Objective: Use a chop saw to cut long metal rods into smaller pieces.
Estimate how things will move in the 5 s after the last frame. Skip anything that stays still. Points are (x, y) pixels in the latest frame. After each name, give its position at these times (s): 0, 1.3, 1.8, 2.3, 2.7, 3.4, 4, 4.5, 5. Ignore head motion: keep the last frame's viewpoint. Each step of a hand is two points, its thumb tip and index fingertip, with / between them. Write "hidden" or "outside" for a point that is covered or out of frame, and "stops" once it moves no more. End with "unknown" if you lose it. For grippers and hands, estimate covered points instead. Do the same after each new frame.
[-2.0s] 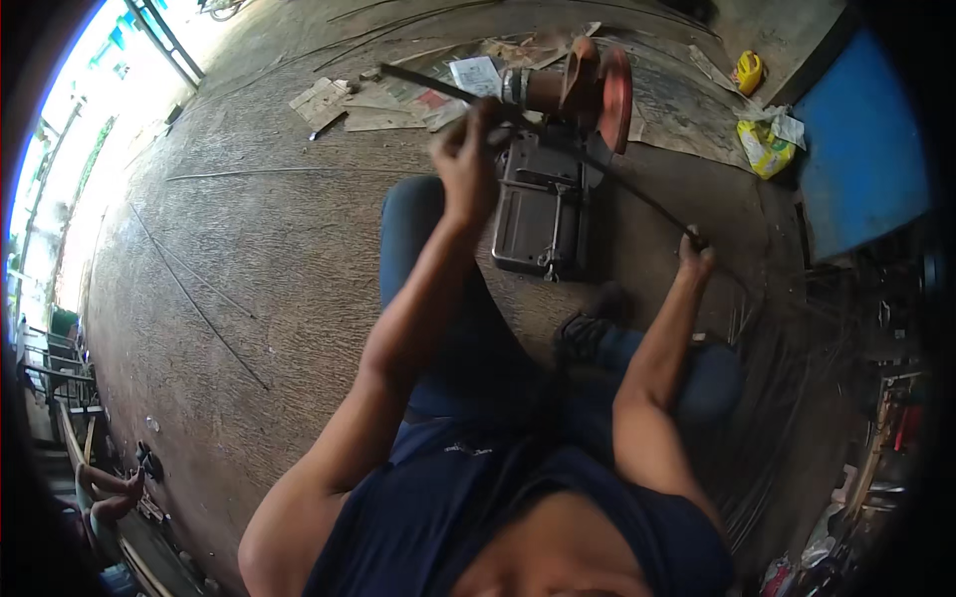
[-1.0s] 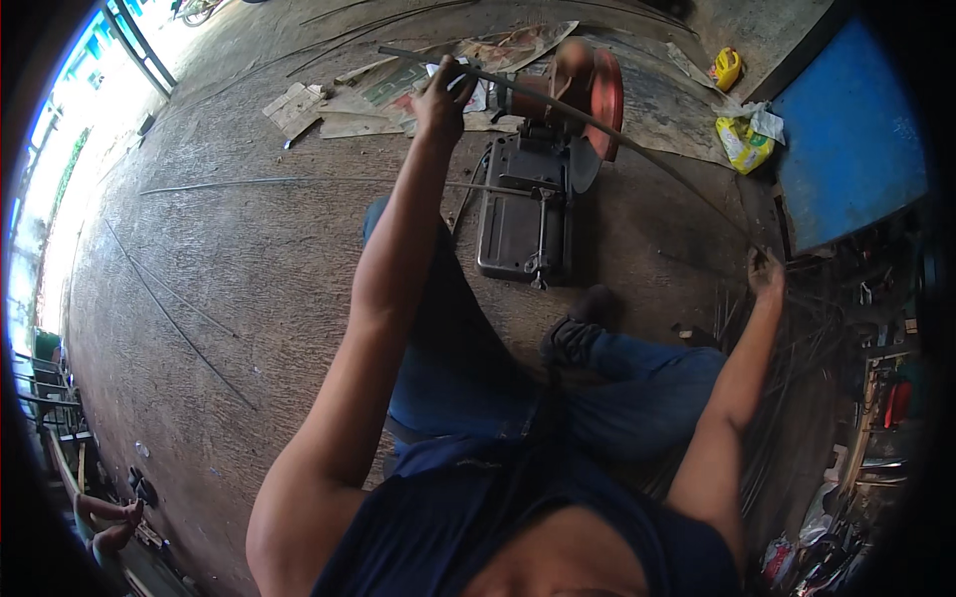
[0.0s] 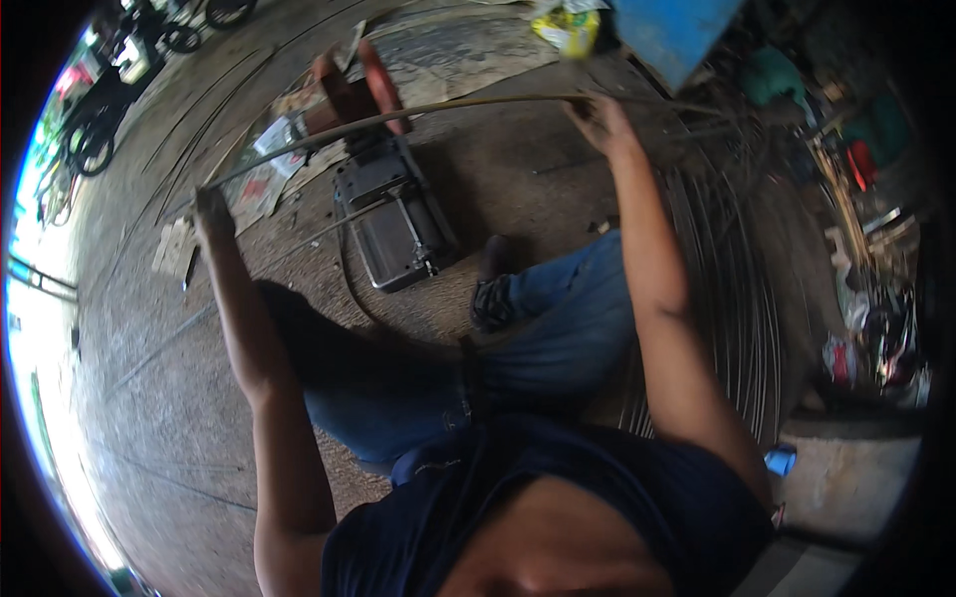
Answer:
shorter metal rod: (433, 107) (482, 91) (660, 139) (705, 283) hidden hidden hidden hidden hidden
red and black chop saw: (376, 179) (376, 179) (376, 179) (376, 179) (376, 179) (376, 179) (383, 188) (378, 203) (381, 189)
left hand: (246, 187)/(233, 180) (187, 212)/(175, 212) outside (686, 138)/(679, 127) (710, 162)/(700, 163) (556, 55)/(553, 52) (309, 49)/(302, 66) (313, 44)/(320, 60) (313, 45)/(321, 64)
right hand: (599, 98)/(590, 99) (560, 88)/(543, 94) (762, 279)/(753, 270) (714, 440)/(710, 441) (692, 407)/(686, 398) (715, 198)/(704, 188) (493, 129)/(487, 140) (443, 264)/(436, 280) (459, 263)/(445, 274)

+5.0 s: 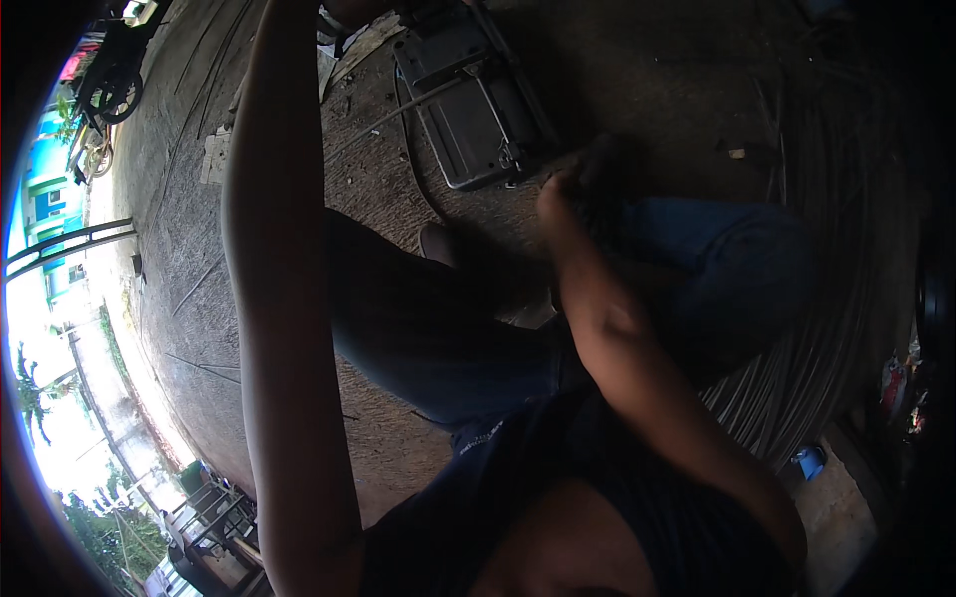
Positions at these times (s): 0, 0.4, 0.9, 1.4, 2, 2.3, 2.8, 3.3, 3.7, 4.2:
long metal rod: (341, 149) (341, 149) (336, 142) (380, 128) (368, 130) (386, 120) (412, 109) (428, 112) (429, 102) (440, 102)
left hand: outside outside (343, 152)/(335, 138) (370, 141)/(365, 140) (314, 156)/(302, 151) (353, 181)/(345, 178) (345, 199)/(339, 200) (365, 198)/(359, 199) (374, 188)/(366, 190) (363, 184)/(355, 183)
right hand: (564, 160)/(546, 170) (568, 155)/(559, 162) (580, 147)/(574, 149) (579, 149)/(580, 161) (541, 64)/(538, 67) (516, 53)/(518, 62) (636, 42)/(628, 40) (589, 48)/(587, 50) (595, 48)/(590, 51) (622, 42)/(615, 42)

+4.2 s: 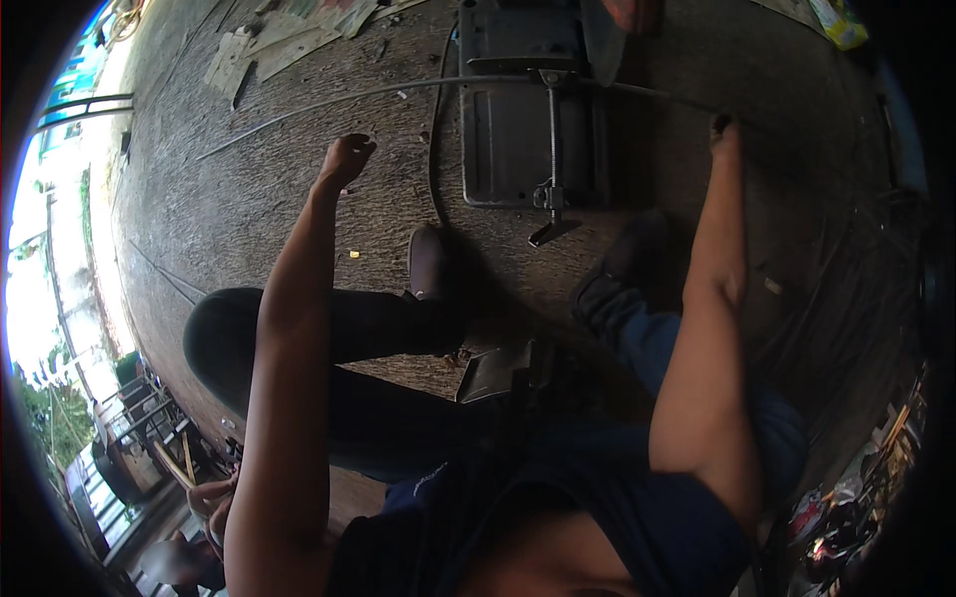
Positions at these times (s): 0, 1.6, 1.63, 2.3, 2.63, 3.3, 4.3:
long metal rod: (500, 79) (568, 74) (568, 74) (564, 75) (573, 77) (617, 172) (617, 172)
red and black chop saw: (535, 78) (535, 78) (535, 78) (535, 78) (535, 78) (539, 82) (529, 58)
left hand: (378, 147)/(370, 140) (439, 89)/(440, 72) (438, 87)/(440, 71) (438, 83)/(441, 77) (408, 42)/(405, 33) outside unknown
right hand: (727, 109)/(720, 105) (667, 85)/(655, 83) (668, 84)/(654, 82) (668, 86)/(655, 85) (661, 87)/(654, 86) (551, 225)/(569, 210) (568, 202)/(591, 208)

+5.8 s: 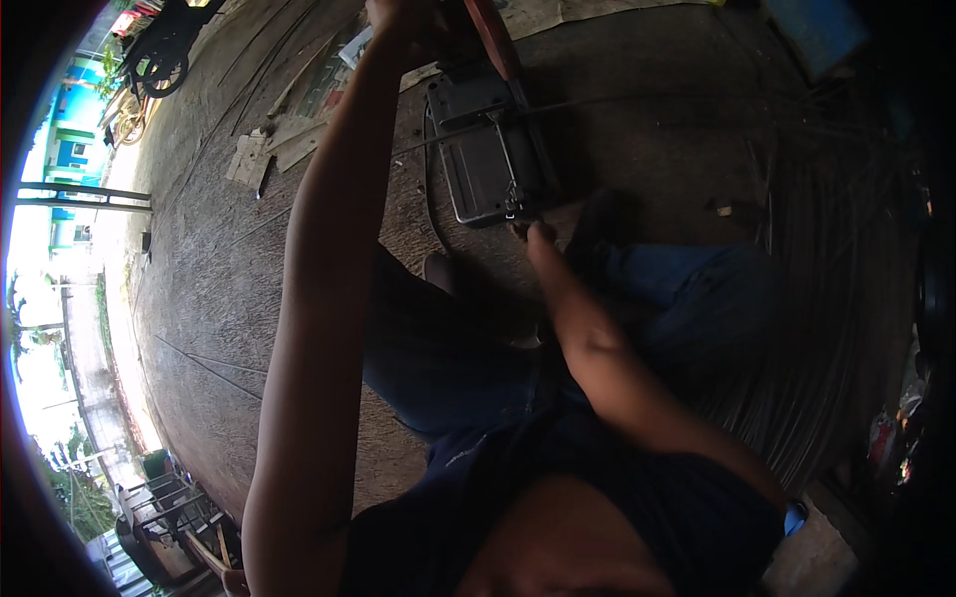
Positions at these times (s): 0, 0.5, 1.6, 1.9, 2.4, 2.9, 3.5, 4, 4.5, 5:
red and black chop saw: (482, 112) (457, 121) (482, 114) (495, 103) (475, 104) (464, 121) (472, 123) (469, 121) (483, 116) (515, 113)
left hand: outside outside outside outside outside (402, 18)/(406, 10) (418, 13)/(407, 7) outside (415, 35)/(424, 34) (449, 86)/(456, 83)
right hand: (532, 209)/(533, 214) (524, 208)/(513, 216) (538, 206)/(533, 205) (575, 169)/(592, 175) (548, 179)/(568, 178) (531, 212)/(551, 200) (508, 222)/(524, 213) (510, 214)/(526, 207) (578, 145)/(575, 148) (565, 170)/(561, 169)

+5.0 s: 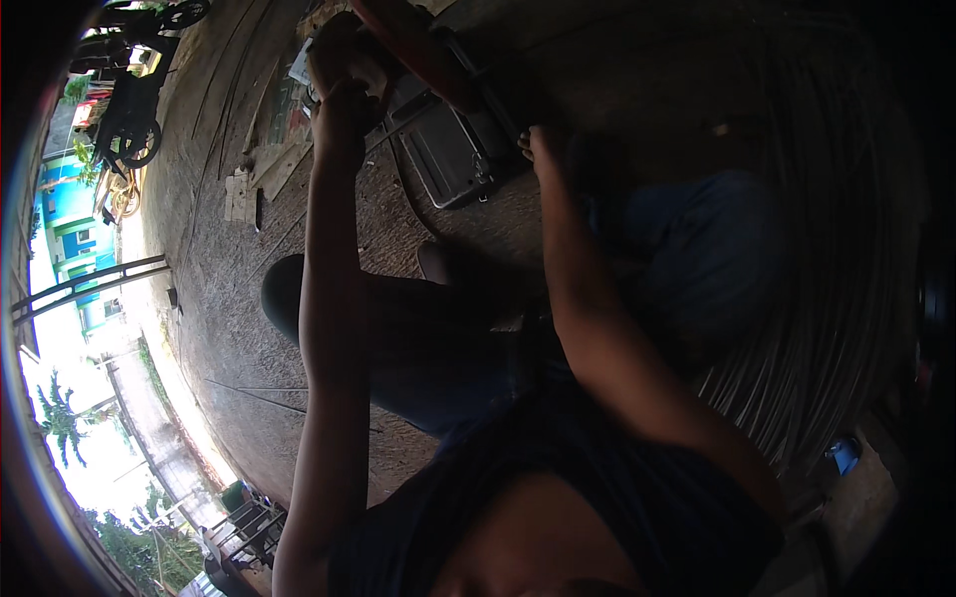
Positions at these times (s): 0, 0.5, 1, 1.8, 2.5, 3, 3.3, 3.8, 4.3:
red and black chop saw: (423, 99) (419, 104) (437, 96) (410, 120) (405, 128) (402, 128) (413, 124) (406, 134) (412, 132)
left hand: (361, 90)/(368, 84) (358, 117)/(367, 109) (385, 108)/(387, 113) (353, 38)/(363, 44) (333, 22)/(340, 11) (348, 43)/(341, 36) (344, 27)/(341, 28) (371, 79)/(367, 45) (371, 53)/(379, 62)
right hand: (532, 127)/(528, 126) (512, 151)/(514, 150) (517, 146)/(522, 149) (363, 20)/(393, 3) (336, 1)/outside (329, 8)/outside outside (353, 29)/outside (374, 37)/(362, 6)

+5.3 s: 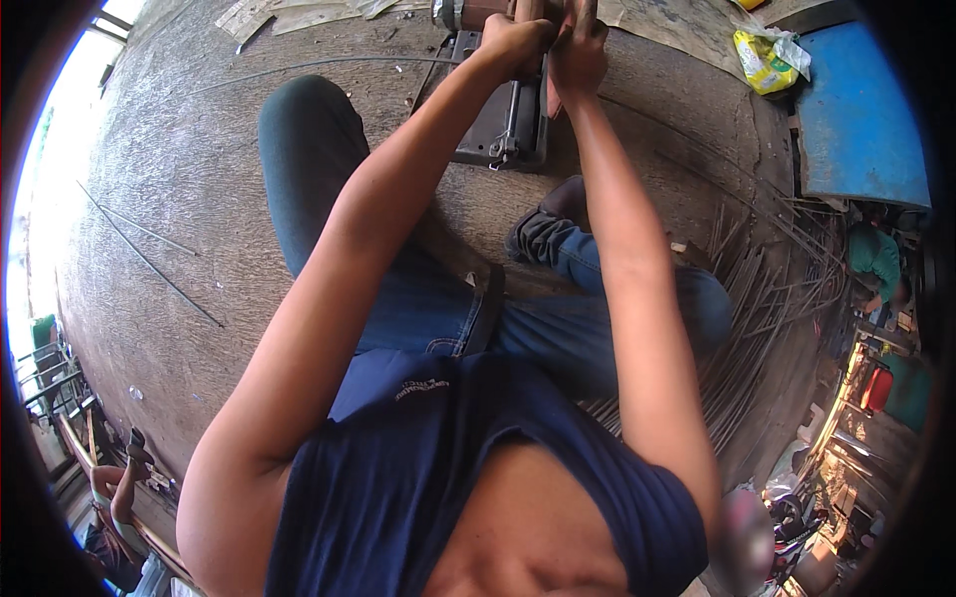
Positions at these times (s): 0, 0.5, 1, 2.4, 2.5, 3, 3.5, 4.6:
right hand: (569, 19)/outside (571, 21)/outside (573, 24)/(599, 2) (563, 41)/(595, 10) (560, 37)/(594, 7) (560, 48)/(590, 10) (562, 35)/(587, 6) (553, 42)/(582, 7)

